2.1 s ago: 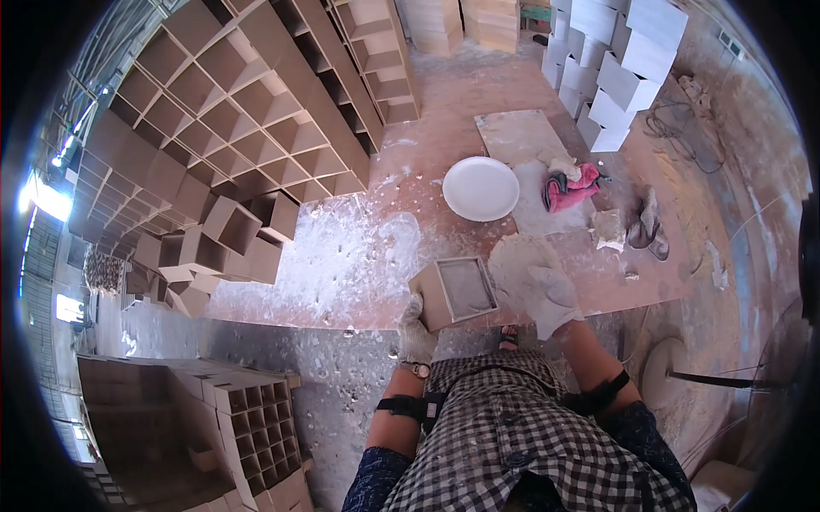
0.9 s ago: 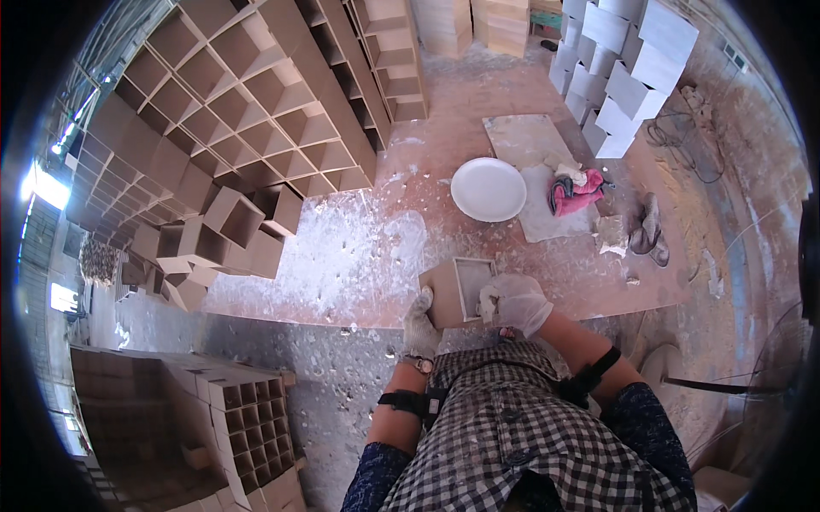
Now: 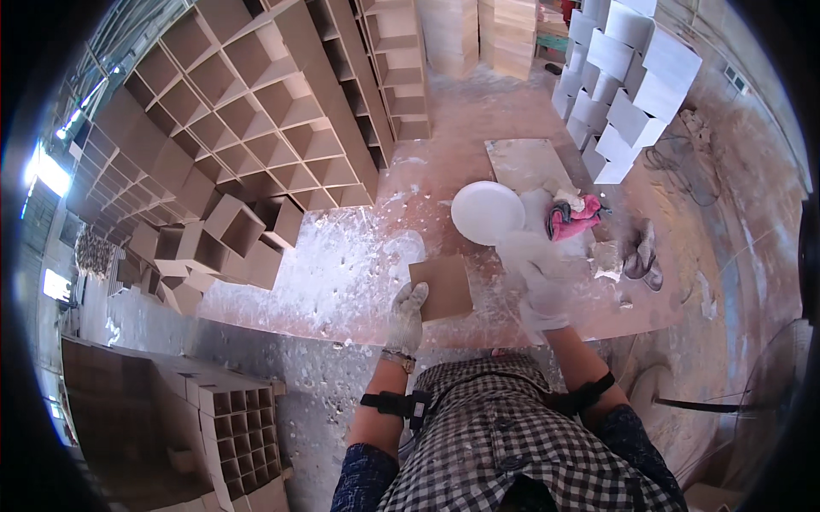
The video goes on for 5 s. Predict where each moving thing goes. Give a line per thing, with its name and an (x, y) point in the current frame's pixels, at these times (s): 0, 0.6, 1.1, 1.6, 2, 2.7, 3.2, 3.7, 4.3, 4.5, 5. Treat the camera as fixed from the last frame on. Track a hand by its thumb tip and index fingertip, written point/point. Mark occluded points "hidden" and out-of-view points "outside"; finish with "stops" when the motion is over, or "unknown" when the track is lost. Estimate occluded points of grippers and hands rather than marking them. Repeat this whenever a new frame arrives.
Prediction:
small open wooden box: (441, 288) (442, 290) (444, 290) (441, 291) (447, 289) (453, 286) (468, 281) (448, 288) stops
paint-soaked white rag: (519, 253) (438, 292) (432, 276) (452, 303) (453, 324) (430, 254) (445, 242) (442, 260) (451, 284) (426, 267) (422, 278)
left hand: (424, 284)/(432, 279) (430, 328)/(434, 316) (439, 322)/(441, 313) (438, 323)/(444, 314) (438, 327)/(444, 312) (448, 321)/(452, 310) (448, 326)/(451, 312) (440, 326)/(443, 315) (435, 330)/(439, 321) (436, 329)/(440, 320) (445, 325)/(445, 313)
right hand: (518, 267)/(520, 241) (446, 296)/(450, 289) (435, 287)/(436, 288) (459, 299)/(455, 297) (450, 316)/(460, 318) (428, 263)/(435, 265) (432, 251)/(441, 250) (452, 255)/(446, 254) (465, 290)/(457, 284) (439, 267)/(431, 261) (421, 278)/(420, 278)

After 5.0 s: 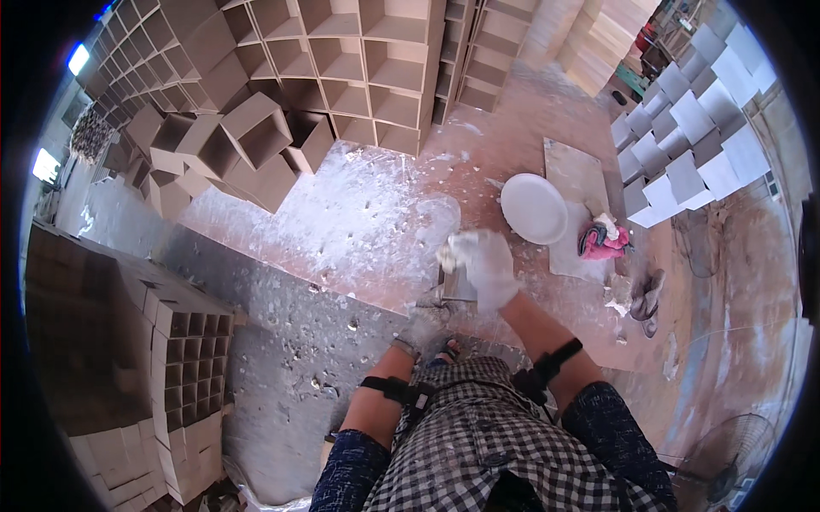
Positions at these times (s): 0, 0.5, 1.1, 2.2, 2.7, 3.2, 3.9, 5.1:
small open wooden box: (463, 274) (467, 271) (473, 272) (466, 268) (450, 240) (453, 248) (452, 248) (449, 255)
paint-soaked white rag: (452, 253) (446, 234) (447, 228) (504, 321) (542, 265) (478, 222) (470, 258) (484, 242)
left hand: (451, 306)/(454, 294) (453, 304)/(457, 296) (456, 309)/(463, 297) (453, 305)/(457, 292) (463, 277)/(459, 268) (450, 284)/(454, 269) (415, 261)/(431, 253) (429, 304)/(441, 276)
right hand: (453, 254)/(449, 252) (448, 245)/(440, 238) (455, 234)/(448, 229) (502, 330)/(496, 311) (541, 270)/(543, 242) (481, 232)/(474, 218) (480, 267)/(471, 257) (486, 247)/(483, 251)

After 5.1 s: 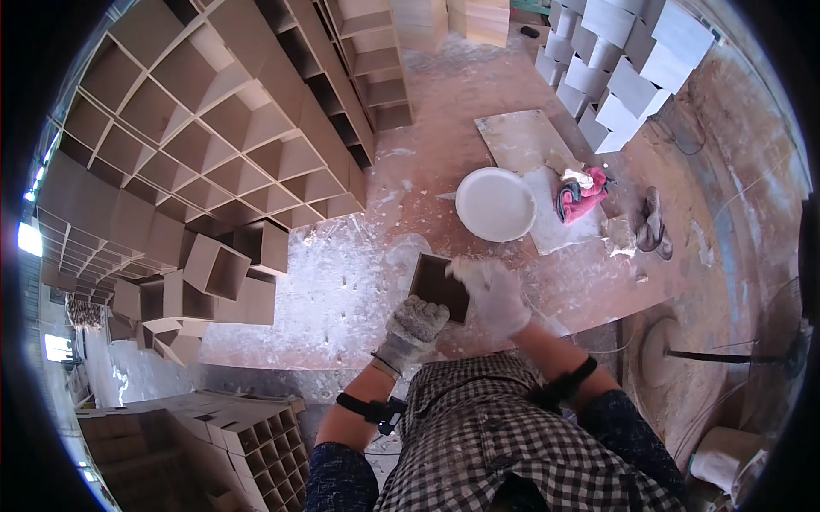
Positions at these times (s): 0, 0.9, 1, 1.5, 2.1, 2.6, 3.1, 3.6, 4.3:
paint-soaked white rag: (461, 270) (473, 277) (453, 314) (447, 303) (474, 247) (473, 312) (508, 249) (476, 329) (476, 294)
left hand: (442, 340)/(440, 312) (426, 325)/(432, 308) (425, 318)/(429, 309) (431, 319)/(432, 307) (460, 315)/(448, 303) (439, 320)/(435, 314) (471, 313)/(458, 287) (450, 320)/(448, 313) (450, 324)/(450, 315)
right hand: (464, 275)/(464, 278) (472, 282)/(468, 277) (455, 321)/(457, 312) (446, 303)/(445, 299) (475, 245)/(471, 248) (479, 318)/(473, 319) (505, 250)/(501, 237) (479, 323)/(475, 332) (480, 290)/(475, 289)

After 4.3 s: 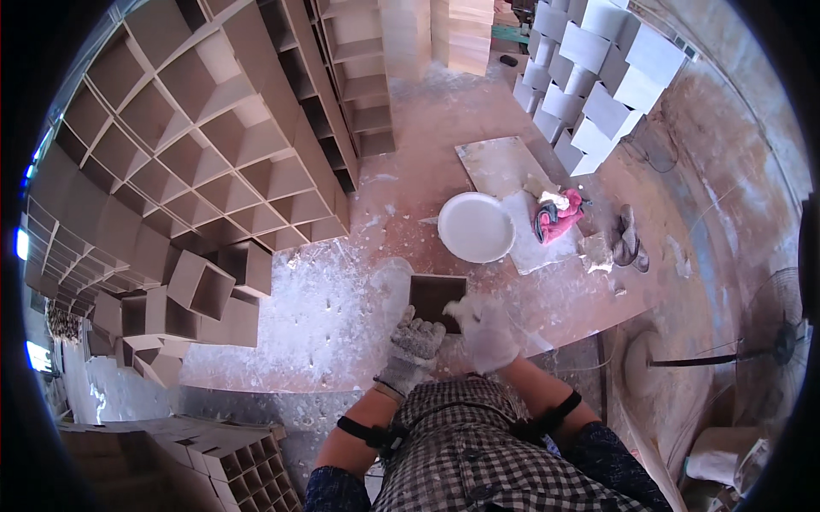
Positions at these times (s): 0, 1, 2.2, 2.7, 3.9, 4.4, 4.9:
small open wooden box: (437, 303) (434, 303) (414, 298) (419, 309) (415, 321) (419, 320) (445, 328)
paint-soaked white rag: (461, 311) (505, 330) (508, 311) (510, 306) (509, 300) (516, 293) (516, 300)
left hand: (436, 343)/(435, 333) (440, 340)/(434, 333) (433, 297)/(426, 293) (436, 305)/(431, 293) (431, 307)/(429, 293) (435, 304)/(432, 291) (453, 313)/(450, 298)
right hand: (465, 307)/(459, 306) (500, 333)/(496, 319) (523, 336)/(514, 320) (516, 312)/(507, 297) (510, 299)/(505, 289) (513, 293)/(509, 283) (516, 300)/(514, 292)

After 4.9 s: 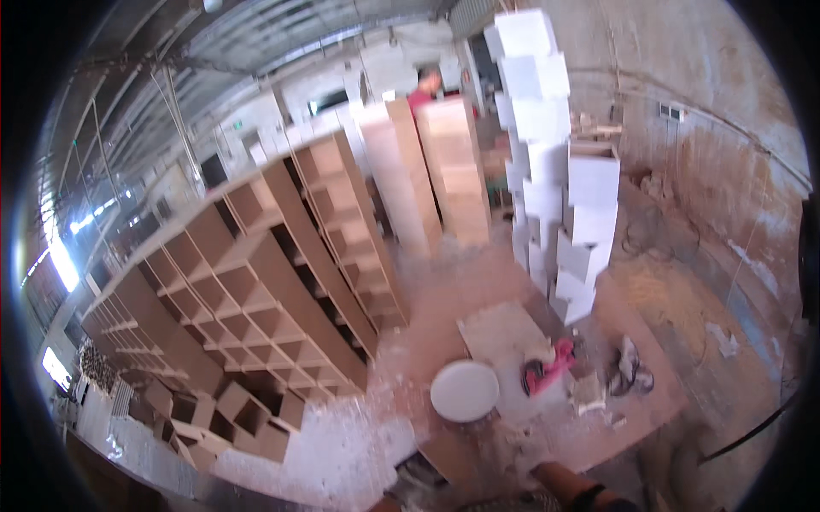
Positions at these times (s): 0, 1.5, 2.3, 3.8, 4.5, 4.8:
small open wooden box: (433, 466) (433, 457) (443, 450) hidden hidden hidden
paint-soaked white rag: (510, 443) (499, 443) (504, 442) (497, 429) (460, 430) (459, 442)
right hand: (509, 443)/(509, 436) (507, 442)/(516, 435) (511, 442)/(516, 436) (501, 424)/(492, 419) (452, 442)/(460, 443) (450, 450)/(456, 450)

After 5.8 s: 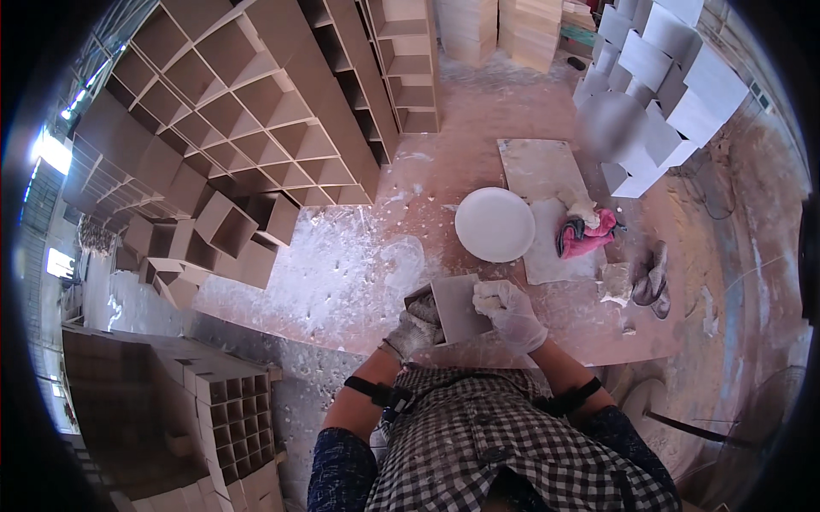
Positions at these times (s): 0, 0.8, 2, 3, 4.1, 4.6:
paint-soaked white rag: (488, 300) (489, 339) (467, 279) (438, 316) (511, 257) (453, 361)
right hand: (479, 305)/(477, 297) (487, 340)/(484, 333) (468, 295)/(466, 279) (440, 324)/(433, 311) (496, 253)/(491, 243) (452, 363)/(454, 359)

